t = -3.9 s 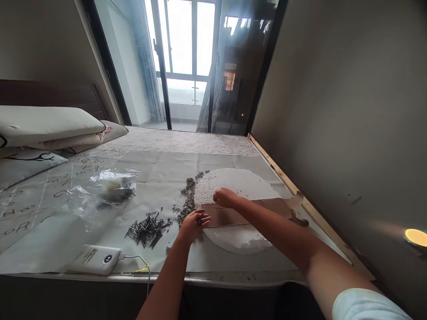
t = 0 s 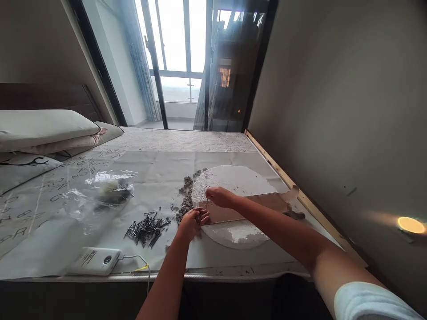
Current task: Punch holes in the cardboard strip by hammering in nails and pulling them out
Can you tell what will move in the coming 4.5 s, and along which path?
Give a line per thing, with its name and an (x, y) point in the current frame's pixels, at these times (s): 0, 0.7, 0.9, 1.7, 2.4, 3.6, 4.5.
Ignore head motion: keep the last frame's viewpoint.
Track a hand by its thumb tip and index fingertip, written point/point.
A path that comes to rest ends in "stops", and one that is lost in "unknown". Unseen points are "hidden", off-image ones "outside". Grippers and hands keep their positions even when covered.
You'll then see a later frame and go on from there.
right hand: (210, 199)/(208, 200) (218, 210)/(217, 205) (218, 211)/(217, 206) (216, 210)/(214, 205) (217, 205)/(216, 201) (222, 209)/(222, 205) (216, 205)/(216, 201)

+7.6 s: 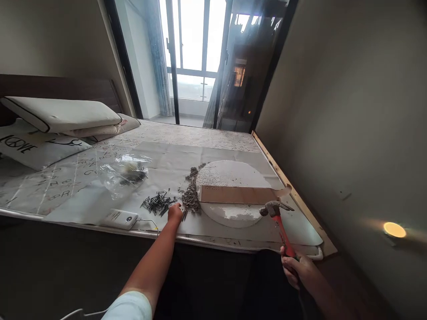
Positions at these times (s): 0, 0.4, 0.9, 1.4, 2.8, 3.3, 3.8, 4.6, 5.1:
claw hammer with red and black handle: (284, 236) (279, 237) (278, 233) (272, 229) hidden hidden hidden (209, 186) (211, 180)
dark metal nail: hidden hidden (184, 200) (197, 195) (206, 178) (203, 181) (203, 182) stops
left hand: (180, 211)/(181, 206) (180, 209)/(180, 204) (184, 201)/(182, 196) (192, 191)/(193, 195) (205, 179)/(206, 183) (203, 181)/(204, 186) (203, 183)/(203, 190) stops
right hand: (280, 256)/(279, 253) (275, 255)/(276, 254) (276, 253)/(275, 252) (270, 248)/(270, 248) unknown

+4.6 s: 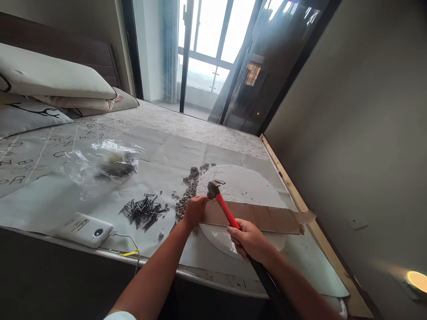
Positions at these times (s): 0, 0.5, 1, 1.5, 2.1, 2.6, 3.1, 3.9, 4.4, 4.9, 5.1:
claw hammer with red and black handle: (230, 217) (234, 208) (227, 216) (231, 208) (229, 215) (227, 216) (228, 211) (228, 212) (236, 229) (255, 256) (264, 258)
left hand: (207, 198)/(206, 206) (207, 198)/(206, 207) (206, 198)/(205, 207) (206, 198)/(205, 207) (206, 198)/(204, 207) (206, 198)/(205, 207) (206, 199)/(204, 208) (199, 201)/(204, 199) (180, 215)/(179, 216) (182, 219)/(179, 222) (181, 210)/(182, 209)
right hand: (227, 226)/(235, 231) (227, 221)/(232, 226) (223, 222)/(229, 225) (223, 222)/(229, 225) (222, 222)/(228, 224) (222, 223)/(227, 227) (221, 223)/(226, 228) (222, 222)/(227, 227) (229, 241)/(233, 246) (251, 278)/(254, 282) (259, 280)/(261, 285)

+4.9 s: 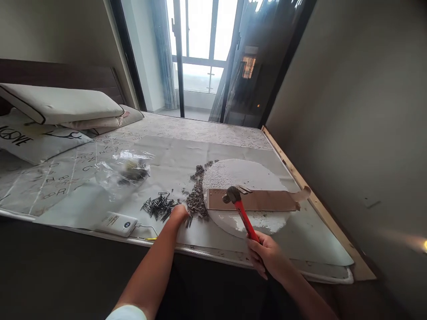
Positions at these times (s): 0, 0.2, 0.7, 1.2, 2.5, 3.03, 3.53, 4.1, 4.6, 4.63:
claw hammer with red and black handle: (248, 225) (254, 226) (252, 222) (250, 217) (243, 206) (233, 195) (230, 197) (227, 206) (240, 221) (241, 222)
dark metal nail: hidden (188, 199) (212, 184) (214, 186) (215, 188) stops
left hand: (191, 210)/(189, 212) (189, 202)/(190, 202) (213, 185)/(212, 193) (215, 187)/(213, 195) (215, 190)/(215, 197) (214, 191)/(214, 199) (211, 193)/(215, 192) (198, 189)/(200, 187) (194, 212)/(189, 213) (194, 214)/(189, 213)
right hand: (244, 239)/(248, 244) (250, 240)/(253, 245) (248, 234)/(253, 242) (247, 229)/(252, 236) (239, 216)/(245, 222) (228, 204)/(234, 208) (227, 206)/(232, 209) (223, 213)/(229, 215) (236, 233)/(240, 239) (237, 234)/(241, 240)

